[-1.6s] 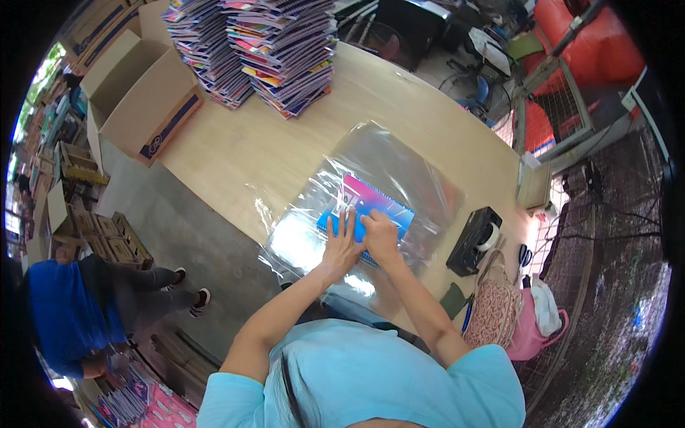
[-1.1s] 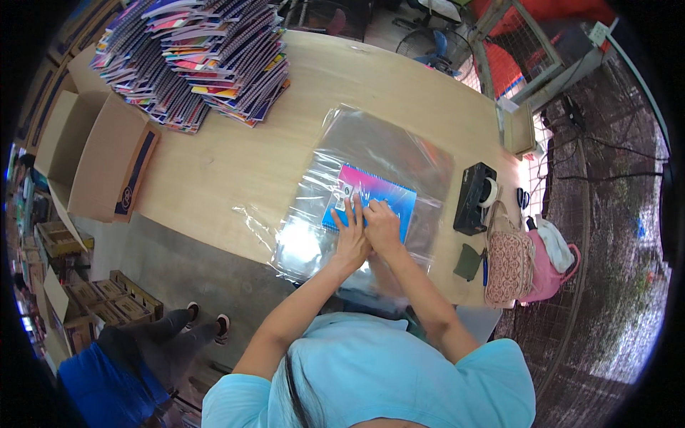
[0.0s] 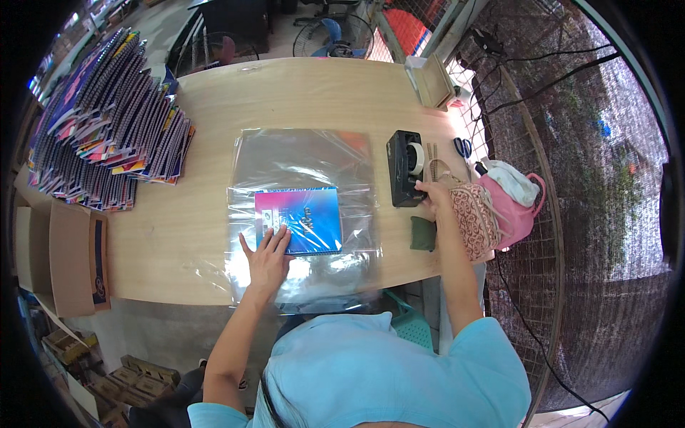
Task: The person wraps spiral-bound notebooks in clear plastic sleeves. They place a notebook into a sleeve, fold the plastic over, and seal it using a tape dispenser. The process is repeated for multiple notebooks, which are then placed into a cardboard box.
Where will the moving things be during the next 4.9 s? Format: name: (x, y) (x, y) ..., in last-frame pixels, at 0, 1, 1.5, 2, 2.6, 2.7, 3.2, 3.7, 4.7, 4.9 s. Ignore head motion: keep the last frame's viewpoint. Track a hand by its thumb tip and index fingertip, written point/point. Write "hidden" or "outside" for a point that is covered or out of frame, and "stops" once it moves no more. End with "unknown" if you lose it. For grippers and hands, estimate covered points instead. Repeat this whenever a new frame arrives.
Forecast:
plastic-wrapped bundle of spiral notebooks: (299, 221) (298, 222) (295, 223) (300, 236) (296, 246) (297, 238) (296, 243) (292, 238) (298, 234) (301, 234)
left hand: (289, 256)/(288, 234) (306, 255)/(302, 229) (294, 257)/(280, 245) (302, 281)/(255, 243) (299, 278)/(286, 251) (296, 283)/(288, 252) (272, 302)/(304, 259) (276, 300)/(303, 254) (279, 293)/(290, 251) (279, 292)/(291, 251)
right hand: (416, 183)/(417, 189) (311, 241)/(332, 198) (280, 213)/(283, 179) (309, 258)/(329, 197) (331, 210)/(332, 197) (340, 186)/(343, 171) (321, 238)/(318, 231) (290, 245)/(277, 176) (417, 192)/(415, 198) (405, 200)/(399, 203)

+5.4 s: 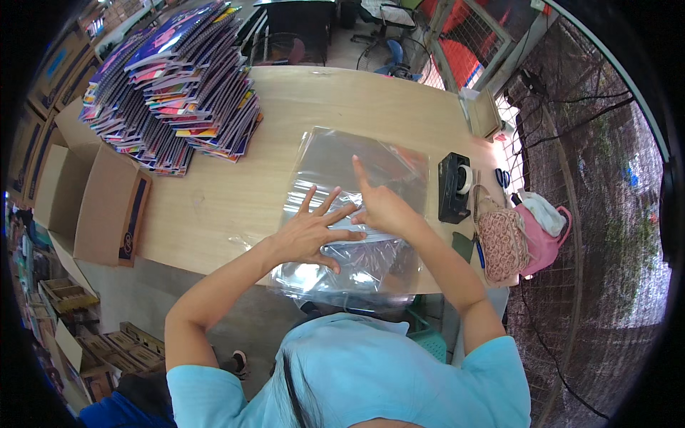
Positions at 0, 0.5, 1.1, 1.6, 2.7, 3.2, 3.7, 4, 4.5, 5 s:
left hand: (338, 275)/(361, 238) (347, 198)/(339, 165) (364, 223)/(347, 181) (355, 243)/(345, 232) (351, 232)/(343, 219) (350, 235)/(351, 233) (355, 241)/(360, 206) (356, 240)/(360, 205) (356, 241)/(359, 205) (385, 235)/(374, 201)
right hand: (355, 220)/(360, 156) (379, 247)/(384, 217) (400, 207)/(422, 169) (384, 252)/(382, 218) (380, 221)/(384, 201) (371, 251)/(368, 246) (395, 241)/(398, 228) (463, 201)/(461, 205) (410, 233)/(409, 237) (349, 265)/(353, 267)

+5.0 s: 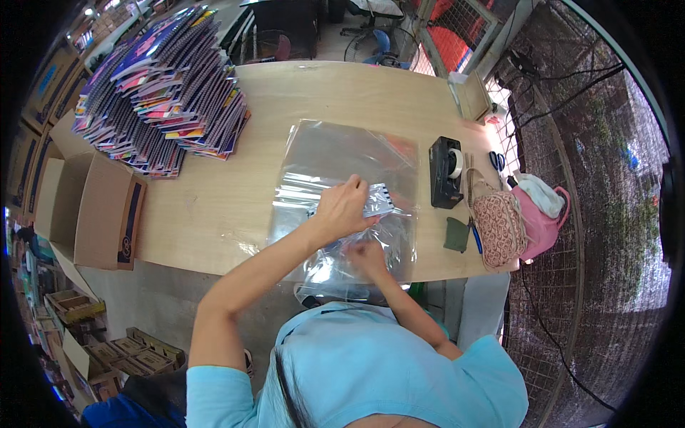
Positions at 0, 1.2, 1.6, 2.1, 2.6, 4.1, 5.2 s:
plastic-wrapped bundle of spiral notebooks: (359, 205) (354, 206) (347, 220) (346, 215) (347, 213) (339, 210) (353, 202)
left hand: (375, 222)/(362, 188) (339, 246)/(315, 185) (343, 238)/(305, 221) (352, 248)/(325, 224) (324, 266)/(353, 221) (310, 266)/(349, 227) (313, 258)/(336, 221)
right hand: (343, 254)/(347, 256) (372, 241)/(389, 193) (368, 245)/(382, 208) (405, 150)/(414, 129) (389, 209)/(384, 204) (346, 217)/(340, 157) (458, 183)/(461, 188)

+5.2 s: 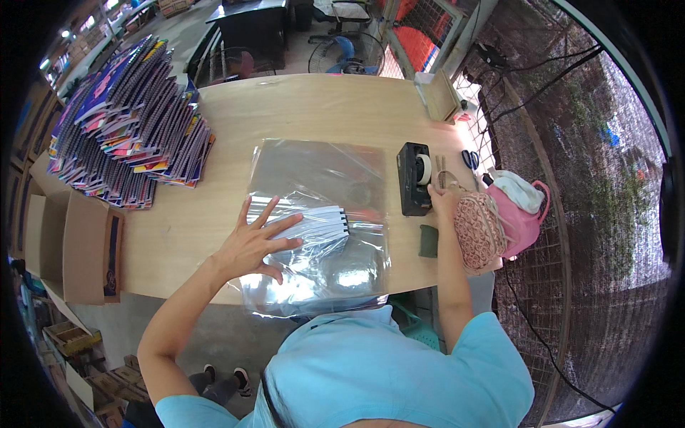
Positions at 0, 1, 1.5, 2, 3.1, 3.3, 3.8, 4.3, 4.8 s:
plastic-wrapped bundle of spiral notebooks: (312, 225) (302, 232) (300, 238) (309, 232) (316, 229) (314, 235) (316, 242) (318, 237) (317, 237)
left hand: (280, 285)/(297, 246) (281, 286)/(303, 247) (287, 200)/(268, 167) (299, 252)/(283, 231) (299, 240)/(297, 236) (299, 243)/(297, 240) (297, 252)/(297, 222) (309, 260)/(305, 227) (306, 257)/(302, 224)
right hand: (427, 186)/(431, 190) (298, 236)/(308, 221) (315, 267)/(321, 242) (318, 248)/(330, 222) (337, 229)/(320, 209) (327, 248)/(316, 242) (328, 266)/(321, 261) (382, 226)/(383, 216) (427, 200)/(426, 204)

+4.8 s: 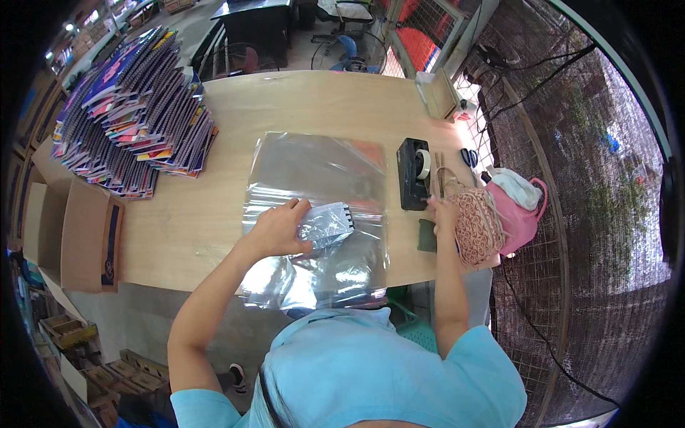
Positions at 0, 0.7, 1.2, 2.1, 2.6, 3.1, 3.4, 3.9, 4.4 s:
plastic-wrapped bundle of spiral notebooks: (319, 226) (324, 222) (318, 236) (52, 222) (110, 219) (56, 263) hidden hidden hidden
stack of spiral notebooks: (115, 73) (115, 73) (115, 73) (115, 73) (115, 73) (115, 73) (115, 73) (160, 52) (161, 57)
left hand: (307, 244)/(304, 212) (315, 246)/(312, 208) (336, 290)/(349, 272) (84, 275)/(70, 277) (86, 277)/(74, 277) (66, 286)/(54, 286) (55, 129)/(72, 115) (114, 64)/(119, 75) (125, 52)/(132, 65)
right hand: (427, 197)/(426, 200) (330, 239)/(335, 255) (369, 221)/(338, 229) (49, 218)/(41, 199) (119, 229)/(101, 228) (47, 264)/(38, 253) (124, 51)/(157, 22) (158, 38)/(185, 39) (161, 41)/(166, 45)

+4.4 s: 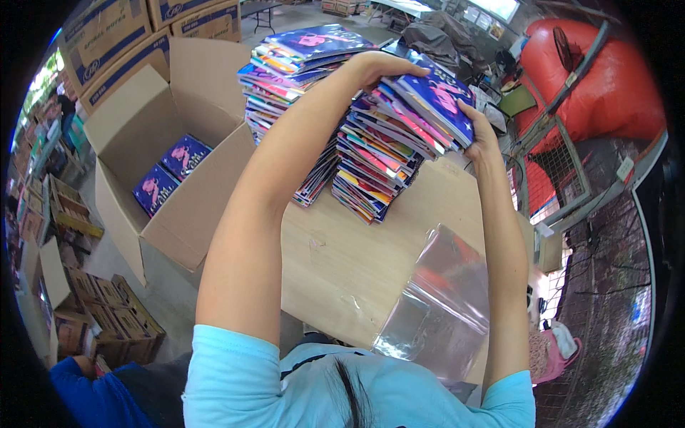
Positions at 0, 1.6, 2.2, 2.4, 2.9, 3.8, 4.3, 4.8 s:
stack of spiral notebooks: (428, 102) (483, 340) (463, 318) (466, 320) (464, 328) (455, 320) (467, 321) (448, 311)
left hand: (430, 75)/(413, 87) (485, 366)/(508, 355) (475, 340)/(464, 294) (478, 337)/(464, 289) (461, 346)/(455, 303) (451, 334)/(447, 303) (458, 332)/(445, 307) (434, 319)/(435, 320)
right hand: (456, 99)/(448, 100) (515, 367)/(516, 332) (479, 346)/(495, 308) (481, 346)/(499, 311) (469, 339)/(484, 326) (483, 351)/(516, 306) (476, 330)/(477, 325) (452, 288)/(457, 289)

